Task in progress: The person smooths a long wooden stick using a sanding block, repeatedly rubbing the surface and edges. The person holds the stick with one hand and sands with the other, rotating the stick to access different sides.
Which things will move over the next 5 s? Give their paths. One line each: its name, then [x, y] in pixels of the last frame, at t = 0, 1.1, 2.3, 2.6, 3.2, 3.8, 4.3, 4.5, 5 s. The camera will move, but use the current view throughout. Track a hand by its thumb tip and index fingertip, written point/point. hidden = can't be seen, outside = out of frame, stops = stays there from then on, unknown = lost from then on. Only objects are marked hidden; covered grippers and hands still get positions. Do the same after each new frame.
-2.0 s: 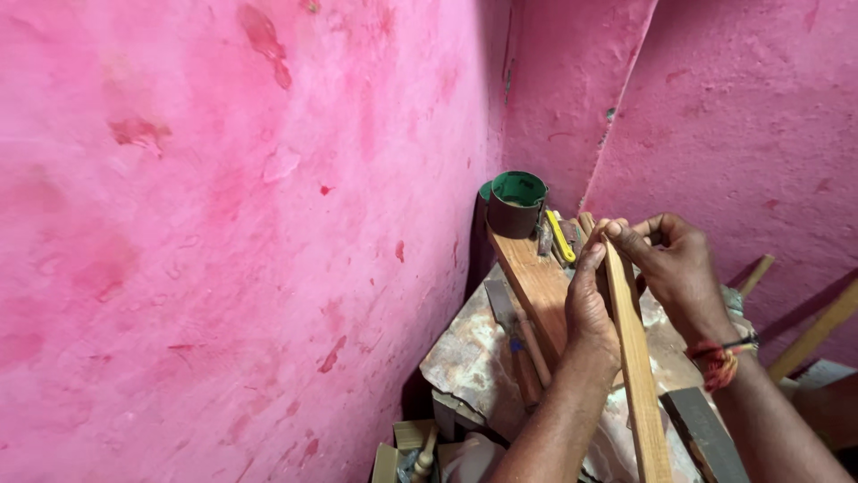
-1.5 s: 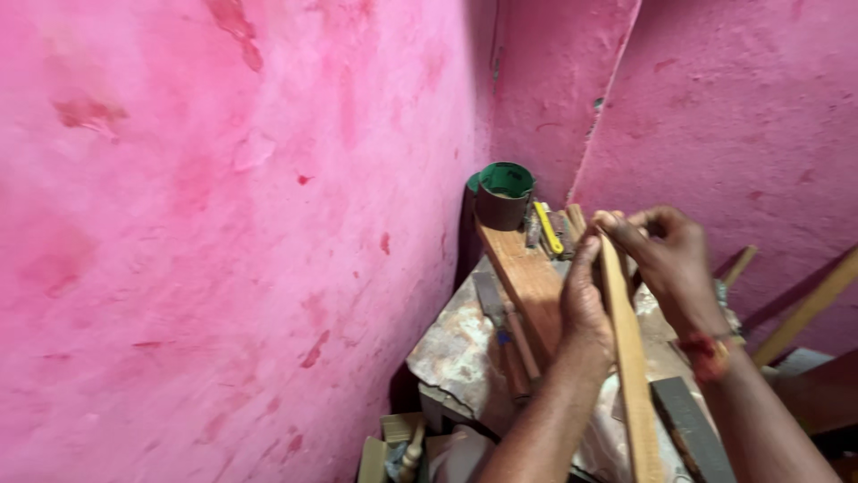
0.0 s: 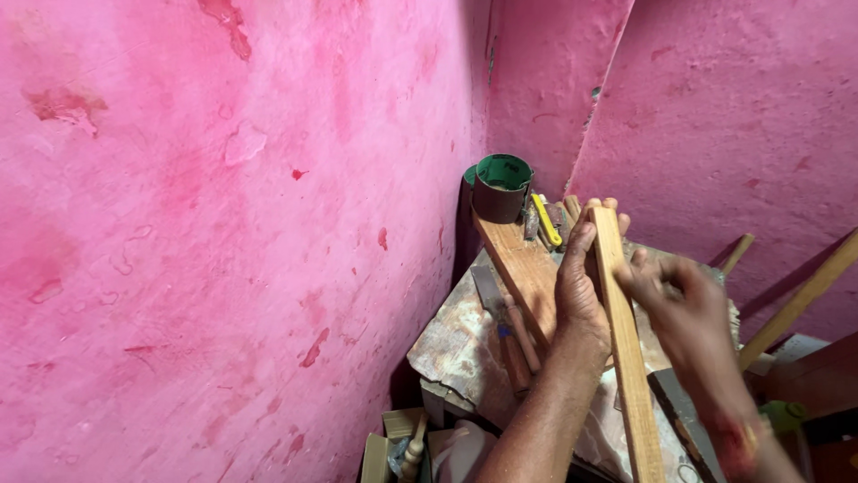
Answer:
long wooden stick: [629, 356] [629, 354] [629, 376] [633, 382] [627, 384] [628, 384] [636, 394] [634, 400] [642, 397]
small flat sanding block: hidden [642, 264] [637, 278] [636, 285] [632, 299] hidden hidden hidden hidden
left hand: [591, 231]/[597, 208] [591, 232]/[605, 209] [578, 238]/[597, 213] [588, 241]/[606, 216] [574, 242]/[597, 217] stops
right hand: [625, 281]/[634, 292] [629, 217]/[630, 232] [626, 233]/[629, 251] [651, 390]/[654, 412] [626, 263]/[633, 277] [634, 393]/[658, 382] [635, 327]/[651, 322] outside/[669, 468] [627, 279]/[667, 259]

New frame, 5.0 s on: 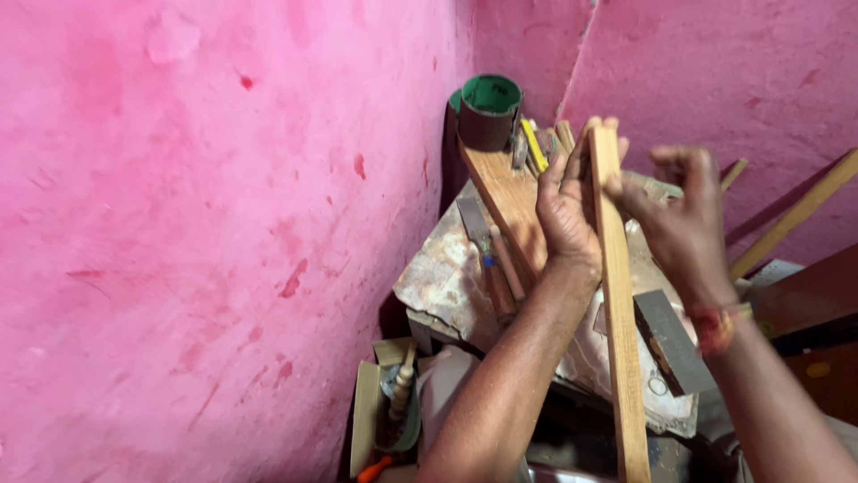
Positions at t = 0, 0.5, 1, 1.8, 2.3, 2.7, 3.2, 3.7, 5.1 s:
long wooden stick: [619, 309] [608, 309] [612, 310] [616, 312] [614, 309] [610, 316] [609, 308] [606, 300] [625, 259]
left hand: [554, 157]/[593, 123] [545, 152]/[582, 121] [547, 149]/[584, 117] [549, 149]/[587, 117] [550, 153]/[586, 126] [550, 150]/[587, 122] [545, 149]/[583, 121] [536, 148]/[574, 119] [647, 176]/[601, 99]
right hand: [609, 187]/[654, 163] [623, 357]/[620, 361] [616, 254]/[621, 266] [620, 261]/[623, 269] [630, 389]/[641, 400] [622, 322]/[630, 341] [606, 297]/[626, 304] [625, 437]/[641, 429] [702, 207]/[686, 224]

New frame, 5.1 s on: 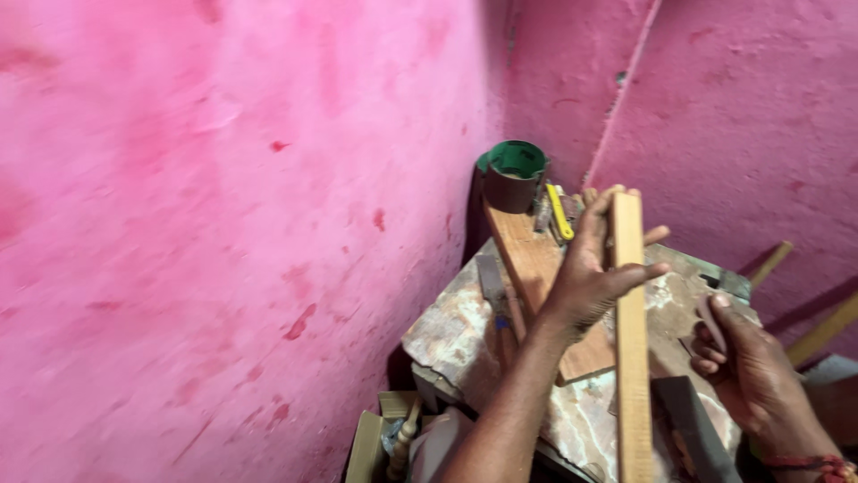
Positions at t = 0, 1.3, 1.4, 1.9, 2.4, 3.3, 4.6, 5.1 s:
long wooden stick: [633, 349] [609, 341] [610, 341] [597, 329] [585, 360] [580, 331] [565, 343] [581, 355]
small flat sanding block: [712, 326] [728, 323] [732, 306] [731, 286] [729, 350] [748, 338] [725, 343] [730, 344]
left hand: [656, 269]/[614, 189] [583, 199]/[600, 204] [582, 202]/[604, 205] [564, 196]/[571, 187] [569, 205]/[582, 216] [553, 202]/[584, 231] [560, 204]/[561, 223] [589, 219]/[558, 207]
right hand: [722, 300]/[706, 316] [735, 298]/[710, 308] [744, 291]/[717, 298] [738, 269]/[725, 284] [734, 326]/[726, 337] [749, 314]/[731, 322] [729, 323]/[709, 326] [732, 317]/[711, 321]

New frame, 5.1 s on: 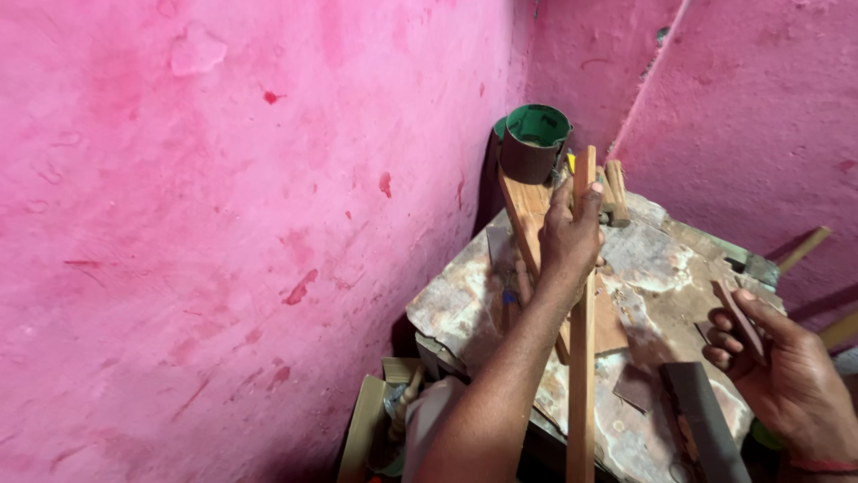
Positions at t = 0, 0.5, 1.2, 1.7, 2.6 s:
long wooden stick: [583, 325] [576, 320] [588, 324] [579, 312] [629, 314]
small flat sanding block: [741, 321] [690, 323] [598, 335] [604, 357] hidden
left hand: [603, 184]/[572, 172] [597, 175]/[581, 164] [621, 184]/[568, 148] [569, 150]/[568, 126] [618, 155]/[621, 126]
right hand: [747, 294]/[724, 297] [696, 307]/[679, 315] [608, 331]/[579, 348] [597, 362]/[590, 370] [635, 373]/[639, 393]

